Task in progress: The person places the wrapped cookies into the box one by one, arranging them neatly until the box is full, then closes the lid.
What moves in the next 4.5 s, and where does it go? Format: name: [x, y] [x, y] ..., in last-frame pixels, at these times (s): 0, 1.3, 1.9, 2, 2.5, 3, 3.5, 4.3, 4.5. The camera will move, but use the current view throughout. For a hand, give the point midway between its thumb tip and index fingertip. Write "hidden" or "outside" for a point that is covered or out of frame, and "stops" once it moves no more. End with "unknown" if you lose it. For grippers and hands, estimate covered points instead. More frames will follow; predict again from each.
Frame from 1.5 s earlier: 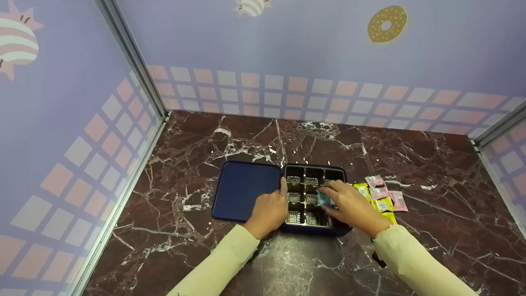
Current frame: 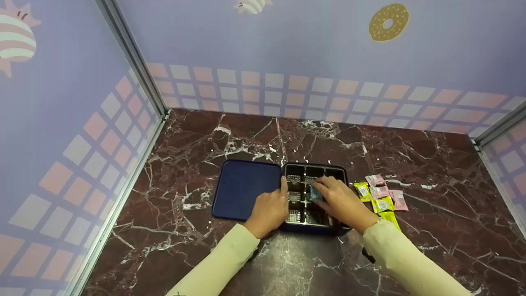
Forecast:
right hand: [309, 189] [308, 191] [310, 191] [310, 191] [312, 190] [313, 191] [315, 190] [325, 189] [330, 189]

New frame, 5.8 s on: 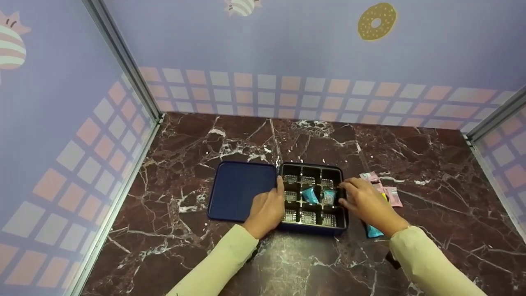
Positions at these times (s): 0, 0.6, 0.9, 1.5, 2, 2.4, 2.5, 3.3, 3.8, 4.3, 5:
right hand: [336, 189] [343, 191] [345, 192] [352, 194] [356, 198] [358, 202] [359, 203] [363, 214] [365, 219] stops

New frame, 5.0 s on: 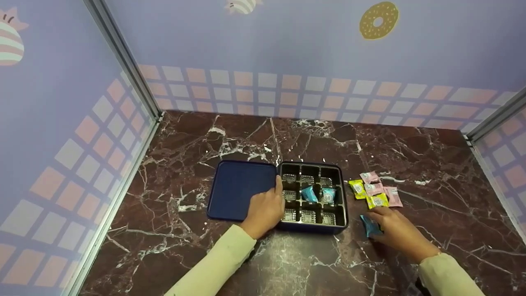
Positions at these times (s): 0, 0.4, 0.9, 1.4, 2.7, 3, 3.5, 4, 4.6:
blue wrapped cookie: [372, 226] [370, 227] [370, 225] [369, 221] [366, 214] [365, 213] [364, 211] [362, 208] [362, 205]
right hand: [364, 221] [361, 221] [364, 219] [364, 215] [360, 209] [358, 210] [355, 207] stops

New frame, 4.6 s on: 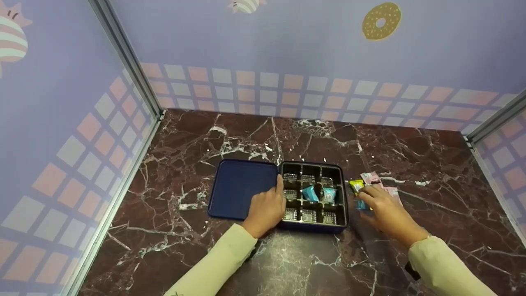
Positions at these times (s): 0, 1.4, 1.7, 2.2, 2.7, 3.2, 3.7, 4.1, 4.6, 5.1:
blue wrapped cookie: [363, 205] [354, 200] [351, 199] [346, 198] [342, 198] [339, 198] [335, 197] [329, 196] [320, 195] [315, 195]
right hand: [355, 204] [347, 198] [345, 197] [339, 196] [334, 195] [331, 195] [325, 194] [318, 193] [312, 193] [305, 193]

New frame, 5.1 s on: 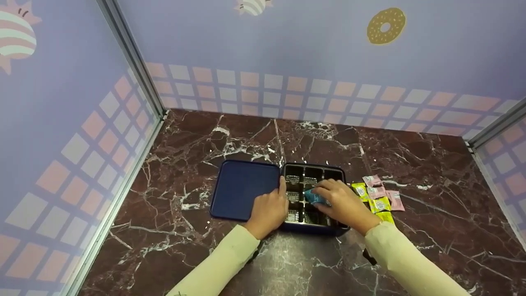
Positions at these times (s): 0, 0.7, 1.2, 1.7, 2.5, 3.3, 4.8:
blue wrapped cookie: [318, 197] [313, 197] [309, 197] [304, 194] [296, 192] [293, 191] [292, 192]
right hand: [308, 195] [303, 194] [299, 192] [295, 190] [289, 188] stops

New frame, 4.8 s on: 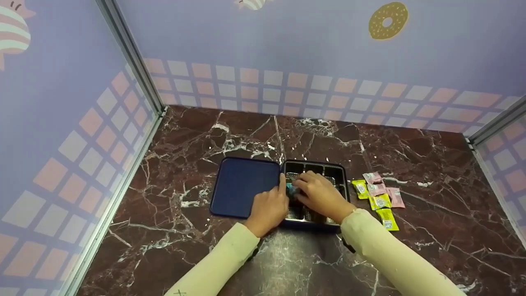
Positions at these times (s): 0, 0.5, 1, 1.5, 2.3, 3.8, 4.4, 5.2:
right hand: [291, 186] [293, 186] [299, 184] [304, 183] [311, 183] [331, 182] [340, 184] [348, 187]

